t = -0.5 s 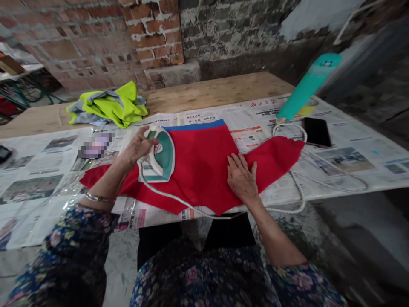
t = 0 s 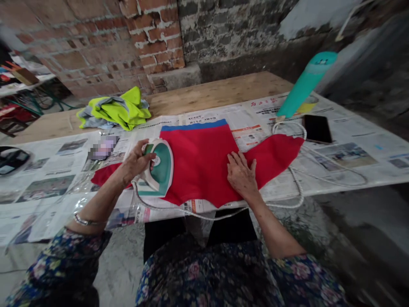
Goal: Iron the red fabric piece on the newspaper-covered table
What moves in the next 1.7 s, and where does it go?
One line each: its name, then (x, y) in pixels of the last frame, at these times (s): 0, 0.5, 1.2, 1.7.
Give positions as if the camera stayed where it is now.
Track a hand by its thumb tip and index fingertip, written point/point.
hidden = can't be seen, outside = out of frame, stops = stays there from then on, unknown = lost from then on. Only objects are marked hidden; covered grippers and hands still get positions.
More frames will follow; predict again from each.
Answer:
teal and white steam iron: (155, 171) (146, 192) (168, 153) (174, 144)
right hand: (229, 165)/(224, 156) (181, 205)/(173, 196) (184, 217)/(176, 214) (194, 193)/(188, 180)

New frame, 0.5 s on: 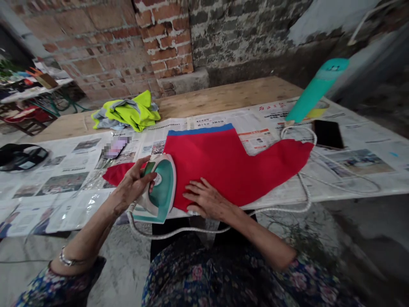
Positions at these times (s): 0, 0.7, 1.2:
teal and white steam iron: (157, 189) (176, 153) (183, 144)
left hand: (161, 174)/(154, 157) (179, 147)/(182, 133) (187, 140)/(192, 126)
right hand: (188, 204)/(181, 195) (191, 216)/(183, 213) (201, 193)/(195, 180)

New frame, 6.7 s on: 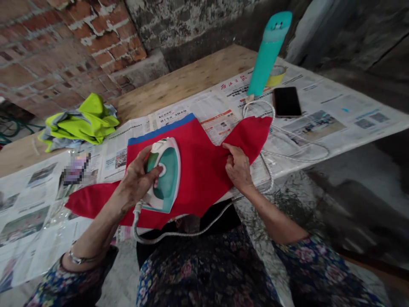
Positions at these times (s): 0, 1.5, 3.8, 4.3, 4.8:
teal and white steam iron: (161, 176) (131, 202) hidden (167, 147) (182, 151)
left hand: (164, 167)/(160, 149) (130, 196)/(123, 177) unknown
right hand: (227, 161)/(217, 145) (225, 159)/(218, 146) (220, 158)/(211, 149) stops

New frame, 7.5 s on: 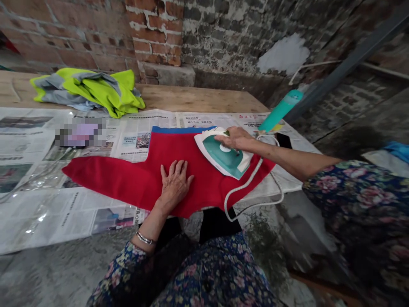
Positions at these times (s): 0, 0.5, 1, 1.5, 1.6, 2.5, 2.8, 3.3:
teal and white steam iron: (224, 153) (212, 175) (230, 156) (190, 175) (188, 175) (213, 170) (221, 168) (257, 170)
left hand: (188, 175)/(186, 163) (177, 175)/(180, 161) (180, 176)/(187, 165) (168, 208)/(173, 207) (166, 210)/(172, 210) (167, 203)/(167, 209) (191, 179)/(185, 166) (196, 182)/(186, 167)
right hand: (214, 138)/(222, 144) (202, 158)/(209, 166) (217, 144)/(222, 146) (185, 175)/(188, 168) (182, 177)/(185, 169) unknown

